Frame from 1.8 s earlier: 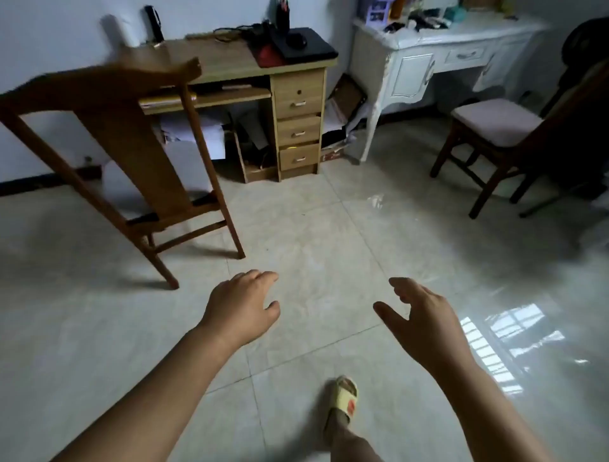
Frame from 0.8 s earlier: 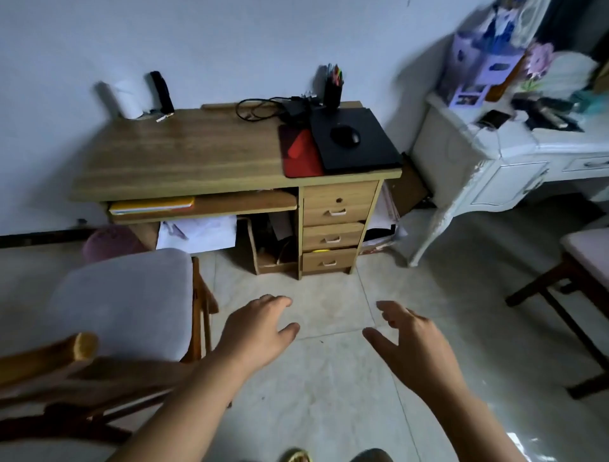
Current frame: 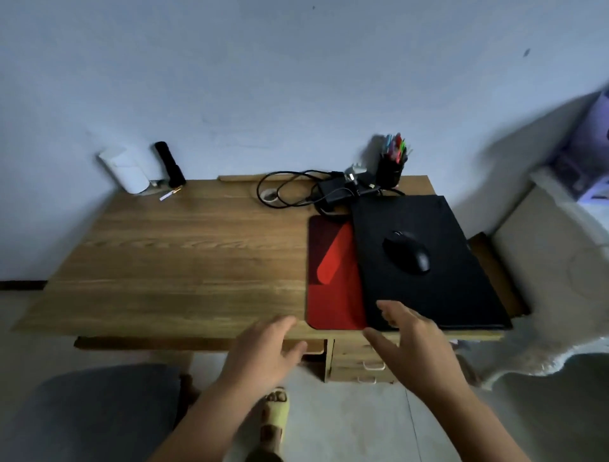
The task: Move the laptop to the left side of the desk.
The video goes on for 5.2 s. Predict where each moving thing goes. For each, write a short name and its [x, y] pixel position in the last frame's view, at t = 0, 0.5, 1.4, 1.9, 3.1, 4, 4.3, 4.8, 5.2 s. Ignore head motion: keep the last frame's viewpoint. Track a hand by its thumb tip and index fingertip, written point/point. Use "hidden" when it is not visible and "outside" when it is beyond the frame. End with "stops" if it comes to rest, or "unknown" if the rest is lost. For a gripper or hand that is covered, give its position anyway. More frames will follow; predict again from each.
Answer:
black Lenovo laptop: [425, 262] [425, 262] [403, 273] [397, 280] [311, 276] [252, 304] [255, 309] [258, 311] [261, 305]
left hand: [309, 336]/[301, 307] [316, 235]/[319, 223] [396, 221]/[412, 199] [402, 225]/[421, 195] [275, 211]/[263, 177] [188, 246]/[160, 235] [188, 250]/[160, 238] [182, 254]/[157, 241] [183, 257]/[166, 231]
right hand: [363, 329]/[374, 296] [366, 264]/[384, 257] [413, 293]/[479, 303] [427, 288]/[496, 303] [353, 245]/[396, 213] [267, 245]/[300, 217] [266, 248]/[299, 218] [265, 252]/[288, 218] [262, 261]/[279, 227]

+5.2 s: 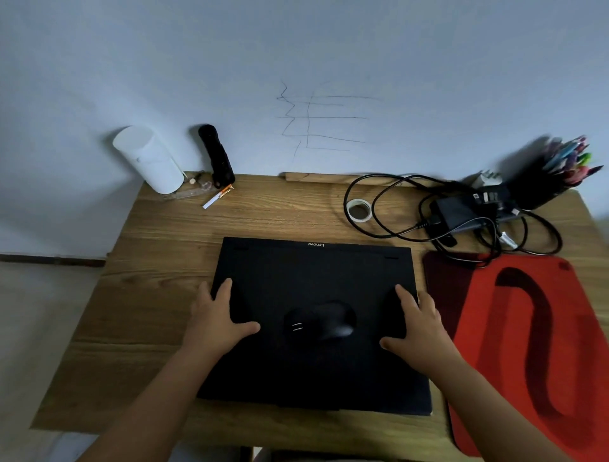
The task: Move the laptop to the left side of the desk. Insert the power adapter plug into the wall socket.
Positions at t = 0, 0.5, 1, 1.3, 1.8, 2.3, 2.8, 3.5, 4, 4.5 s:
black Lenovo laptop: [317, 324] [320, 328] [311, 340] [319, 333] stops
black power adapter brick: [473, 211] [473, 211] [473, 211] [473, 211] [471, 210] [470, 212] [454, 205] [341, 183] [239, 190] [223, 197]
black power cord with wall plug: [488, 204] [488, 204] [488, 204] [488, 204] [488, 204] [494, 205] [532, 209] [447, 184] [335, 171] [307, 164]
black laptop charging cable: [519, 238] [519, 238] [519, 238] [519, 238] [519, 238] [519, 238] [454, 250] [381, 231] [288, 228] [261, 225]
left hand: [260, 323]/[227, 274] [267, 343]/[227, 283] [288, 320]/[278, 273] [389, 283]/[379, 255] [470, 217]/[461, 200] [468, 235]/[457, 191] [436, 228]/[443, 185] [316, 221]/[315, 159] [214, 220]/[218, 167] [209, 230]/[215, 188]
right hand: [378, 340]/[397, 282] [383, 357]/[409, 290] [406, 337]/[426, 297] [467, 307]/[472, 290] [529, 255]/[531, 250] [494, 220]/[501, 216] [521, 219]/[525, 216] [447, 202]/[451, 193] [336, 189]/[344, 180] [312, 183]/[318, 176]

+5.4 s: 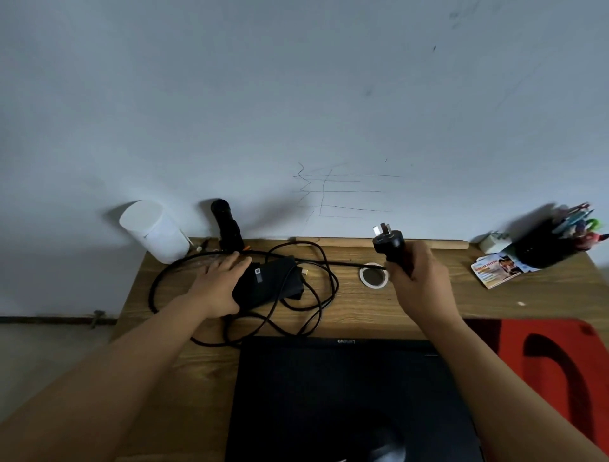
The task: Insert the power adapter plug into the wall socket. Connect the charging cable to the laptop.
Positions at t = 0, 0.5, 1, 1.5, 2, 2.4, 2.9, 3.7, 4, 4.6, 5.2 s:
black power adapter brick: [265, 283] [293, 285] [293, 285] [293, 285] [293, 285] [293, 285] [293, 285] [293, 285] [265, 230] [255, 270] [262, 278]
black power cord with wall plug: [389, 243] [452, 140] outside outside outside outside outside hidden hidden hidden hidden
black laptop charging cable: [304, 305] [304, 305] [304, 305] [304, 305] [304, 305] [304, 305] [304, 305] [304, 305] [304, 305] [304, 305] [255, 328]
left hand: [239, 306]/[249, 253] [373, 194]/[390, 153] [330, 186]/[337, 138] [340, 101]/[341, 42] [312, 107]/[309, 57] [314, 113]/[311, 66] [253, 227]/[255, 197] [274, 259]/[275, 252] [248, 260]/[252, 257] [242, 244]/[239, 239] [238, 325]/[249, 308]
right hand: [388, 262]/[393, 255] [453, 166]/[441, 154] outside outside outside outside [418, 123]/[494, 61] [317, 295]/[322, 277] [290, 292]/[293, 261] [289, 301]/[274, 262] [312, 311]/[298, 290]

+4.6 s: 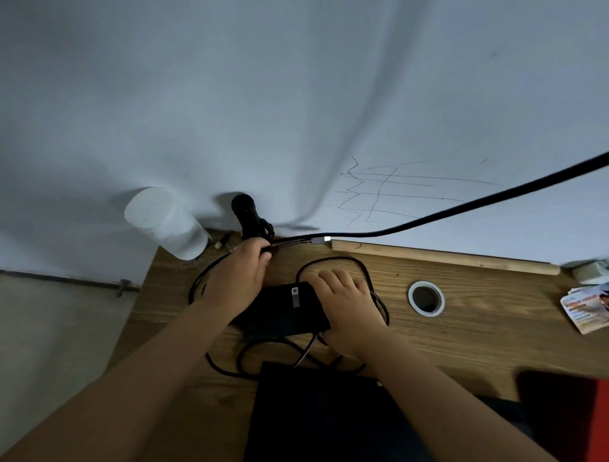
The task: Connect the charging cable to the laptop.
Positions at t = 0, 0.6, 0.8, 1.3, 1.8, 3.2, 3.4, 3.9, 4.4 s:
black power adapter brick: [283, 309] [292, 290] stops
black laptop charging cable: [281, 354] [277, 357] [291, 376] [278, 334] [239, 386] [235, 395] [239, 397] [239, 397] [238, 404]
left hand: [268, 251]/[265, 241] [257, 359]/[272, 336] [285, 377]/[304, 360] [254, 328]/[266, 309] [218, 397]/[234, 367] [236, 398]/[241, 374] [240, 398]/[246, 374] [241, 400]/[245, 378] [242, 407]/[246, 386]
right hand: [320, 325]/[305, 275] [348, 343]/[333, 314] [369, 357]/[351, 340] [355, 356]/[344, 313] [298, 401]/[294, 366] [260, 390]/[266, 349] stops

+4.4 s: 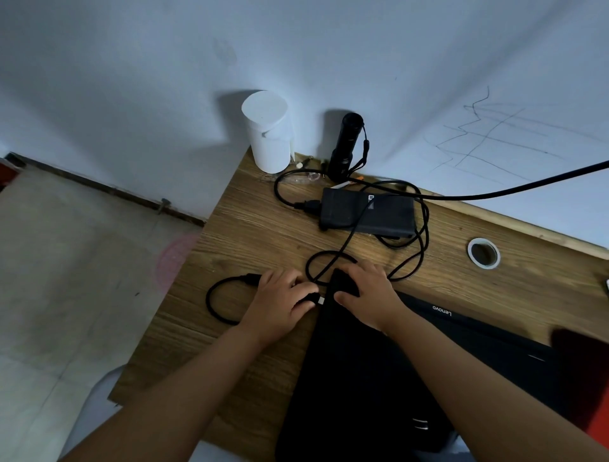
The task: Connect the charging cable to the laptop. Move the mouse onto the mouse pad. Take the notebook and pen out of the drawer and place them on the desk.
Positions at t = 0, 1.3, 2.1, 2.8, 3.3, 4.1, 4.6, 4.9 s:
black computer mouse: [438, 431] [438, 431] [526, 451] outside outside stops
left hand: [313, 300]/[316, 286] [372, 347]/[382, 327] [493, 438]/[501, 408] outside outside outside outside outside
right hand: [333, 290]/[337, 261] [439, 357]/[440, 328] outside/[562, 415] outside outside outside outside outside

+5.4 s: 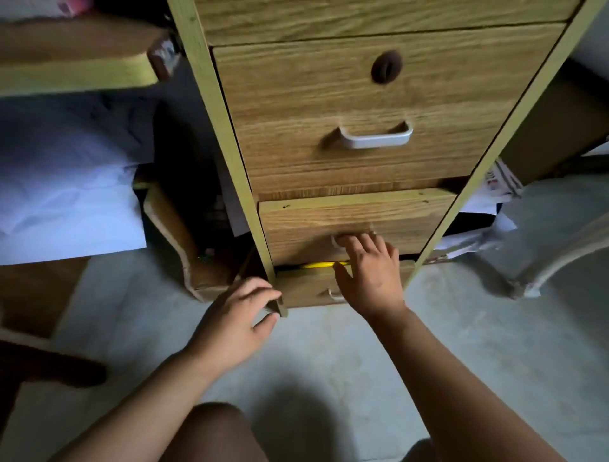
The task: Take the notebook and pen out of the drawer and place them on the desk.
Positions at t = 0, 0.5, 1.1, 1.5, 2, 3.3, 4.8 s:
wooden drawer with white handle: [350, 233] [369, 287] [402, 369] [408, 431] [405, 447] stops
black leather notebook: hidden [383, 252] [383, 252] [383, 252] [383, 252] [408, 320] hidden
black and silver pen: hidden [351, 241] [351, 241] [351, 241] [377, 333] [313, 241] [210, 174]
left hand: [277, 311]/[280, 288] [249, 295]/[254, 285] [246, 319]/[294, 317] [313, 307]/[328, 292] [360, 355]/[354, 333] [354, 272]/[328, 278] unknown
right hand: [336, 262]/[338, 239] [341, 323]/[346, 300] [406, 354]/[413, 311] [403, 361]/[420, 374] [413, 365]/[422, 344] [423, 324]/[434, 291] unknown

